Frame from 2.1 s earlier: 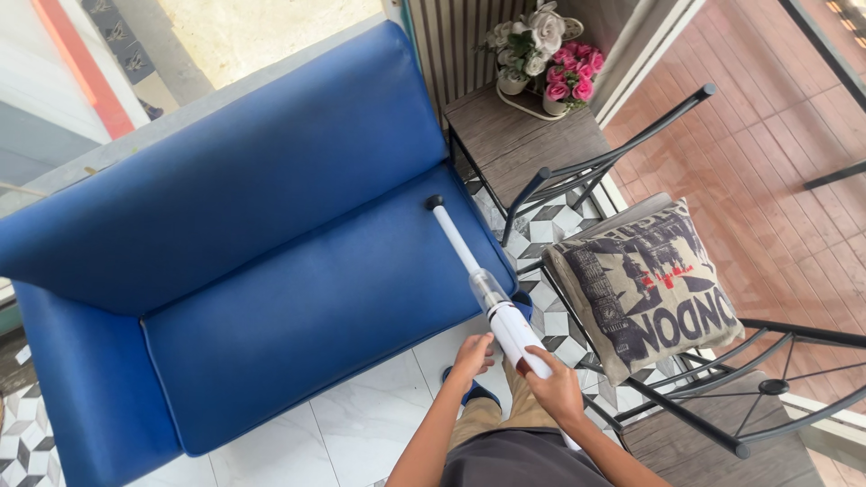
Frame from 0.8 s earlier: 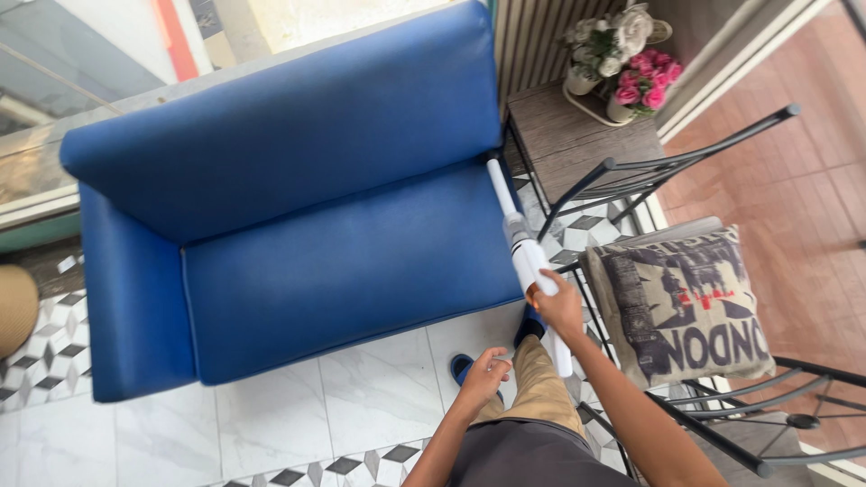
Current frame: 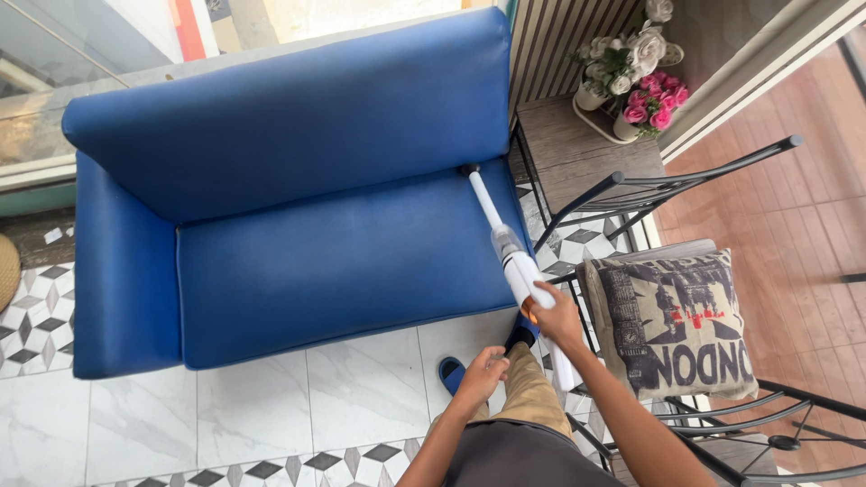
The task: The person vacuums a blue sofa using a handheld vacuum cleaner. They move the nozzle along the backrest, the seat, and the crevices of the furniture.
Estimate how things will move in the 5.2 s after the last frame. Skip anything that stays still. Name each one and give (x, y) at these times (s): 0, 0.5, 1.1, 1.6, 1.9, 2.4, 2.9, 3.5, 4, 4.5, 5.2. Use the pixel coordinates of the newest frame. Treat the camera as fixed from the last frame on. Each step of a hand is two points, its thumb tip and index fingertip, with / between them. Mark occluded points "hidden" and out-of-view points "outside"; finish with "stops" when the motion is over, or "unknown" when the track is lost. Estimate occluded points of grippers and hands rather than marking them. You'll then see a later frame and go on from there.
white handheld vacuum cleaner: (516, 262) (520, 302) (520, 319) (499, 263) (505, 308) (525, 278) (555, 291) (572, 246) (604, 297) (588, 243) (578, 250)
left hand: (507, 360)/(505, 350) (501, 365)/(502, 356) (493, 364)/(495, 354) (496, 360)/(497, 350) (489, 364)/(492, 354) (559, 369)/(541, 337) (551, 358)/(538, 338) (583, 352)/(568, 337) (614, 352)/(596, 337) (614, 347)/(597, 333) (603, 342)/(587, 331)
right hand: (535, 306)/(536, 284) (538, 353)/(542, 333) (539, 377)/(542, 353) (510, 308)/(513, 285) (531, 365)/(533, 340) (540, 322)/(549, 303) (578, 346)/(581, 320) (598, 288)/(598, 266) (646, 357)/(639, 329) (614, 285)/(610, 260) (604, 289)/(605, 269)

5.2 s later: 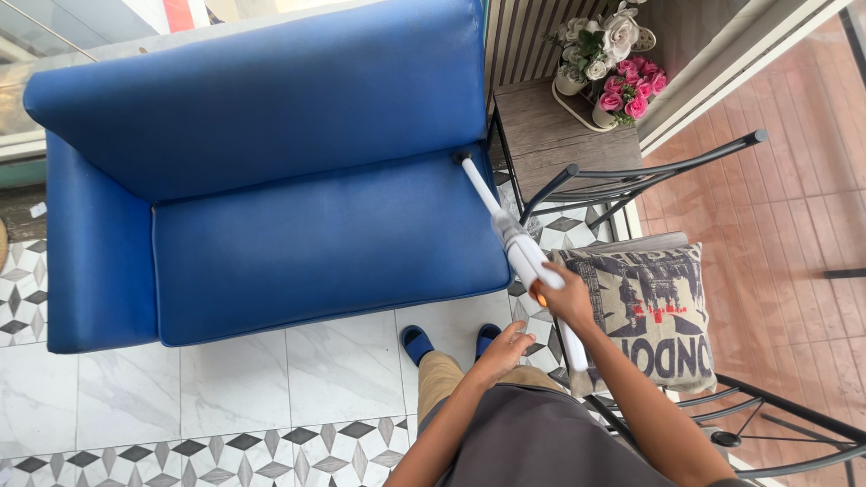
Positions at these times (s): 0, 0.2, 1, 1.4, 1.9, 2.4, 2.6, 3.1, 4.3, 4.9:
white handheld vacuum cleaner: (518, 245) (511, 235) (501, 241) (497, 297) (453, 253) (455, 294) (434, 249) (438, 321) (411, 254) (406, 310)
left hand: (533, 338)/(524, 325) (529, 338)/(521, 325) (523, 342)/(516, 328) (504, 349)/(500, 336) (449, 358)/(450, 345) (423, 364)/(426, 351) (420, 358)/(424, 345) (410, 361)/(416, 350) (408, 359)/(414, 350) (402, 364)/(411, 354)
right hand: (540, 285)/(544, 264) (531, 273)/(532, 252) (519, 283)/(520, 258) (522, 350)/(523, 323) (465, 296)/(473, 272) (470, 342)/(480, 320) (448, 291)/(455, 268) (453, 377)/(462, 348) (426, 298)/(432, 273) (420, 369)/(428, 340)

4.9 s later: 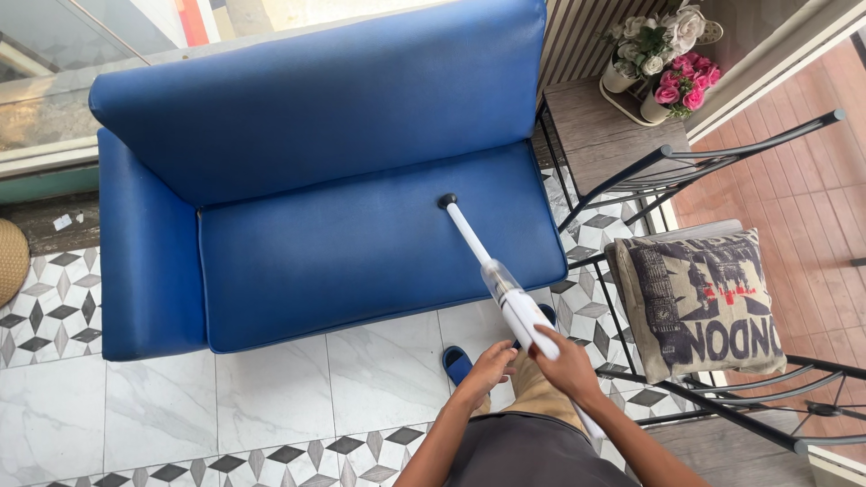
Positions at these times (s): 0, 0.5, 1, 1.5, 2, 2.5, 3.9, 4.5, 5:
white handheld vacuum cleaner: (513, 298) (492, 257) (465, 269) (466, 277) (479, 240) (478, 293) (493, 307) (501, 252) (508, 247)
left hand: (513, 352)/(510, 344) (510, 357)/(508, 349) (497, 318)/(491, 312) (487, 319)/(491, 340) (505, 271)/(508, 294) (499, 343)/(510, 362) (513, 366)/(519, 386) (525, 297)/(531, 314) (530, 287)/(535, 306)
right hand: (534, 354)/(536, 327) (508, 303)/(510, 273) (488, 318)/(489, 292) (537, 337)/(528, 325) (544, 321)/(531, 300) (547, 319)/(532, 300) (551, 324)/(538, 299) (550, 332)/(538, 297) (553, 323)/(542, 290)

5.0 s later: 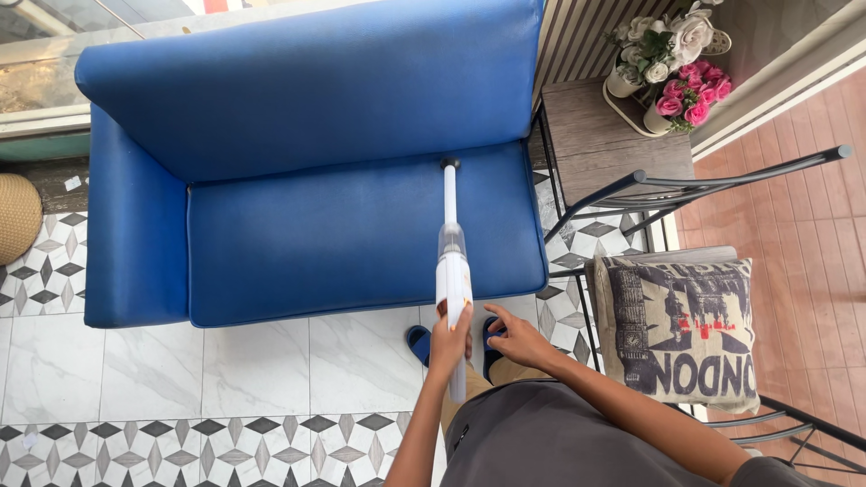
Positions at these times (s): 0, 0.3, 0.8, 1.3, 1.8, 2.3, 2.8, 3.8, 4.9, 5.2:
white handheld vacuum cleaner: (452, 262) (452, 268) (465, 272) (456, 307) (425, 312) (412, 302) (421, 258) (408, 280) (370, 336) (378, 293)
left hand: (468, 306)/(474, 325) (465, 313)/(472, 332) (476, 322)/(480, 342) (462, 367)/(468, 386) (431, 376)/(436, 396) (428, 356)/(437, 369) (436, 299)/(441, 319) (428, 322)/(433, 336) (372, 388)/(383, 396) (392, 328)/(398, 341)
right hand: (492, 342)/(488, 305) (491, 342)/(489, 306) (494, 343)/(487, 303) (493, 340)/(488, 303) (484, 347)/(475, 316) (488, 345)/(478, 317) (486, 343)/(476, 317) (486, 352)/(478, 334) (412, 390)/(415, 353) (411, 392)/(415, 356)

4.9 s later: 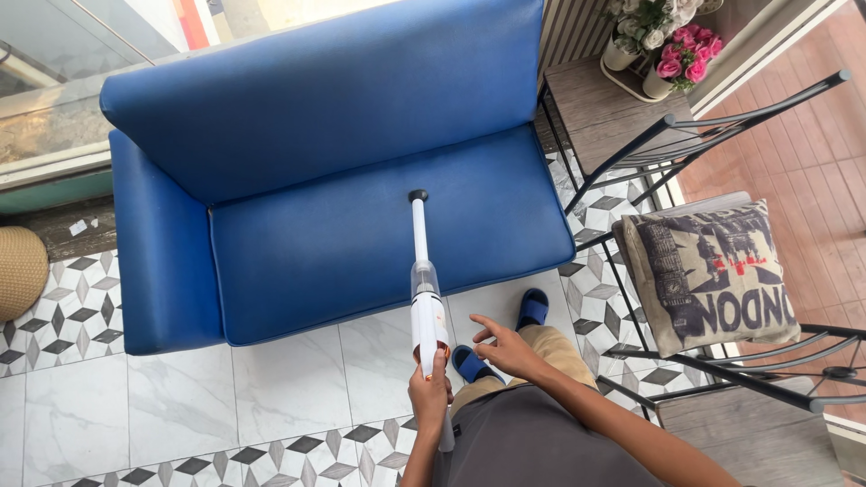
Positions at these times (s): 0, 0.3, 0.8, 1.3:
white handheld vacuum cleaner: (428, 302) (430, 258) (430, 292) (408, 242)
left hand: (440, 350)/(449, 360) (449, 290)/(455, 305) (450, 339)/(458, 349) (421, 268)/(430, 286)

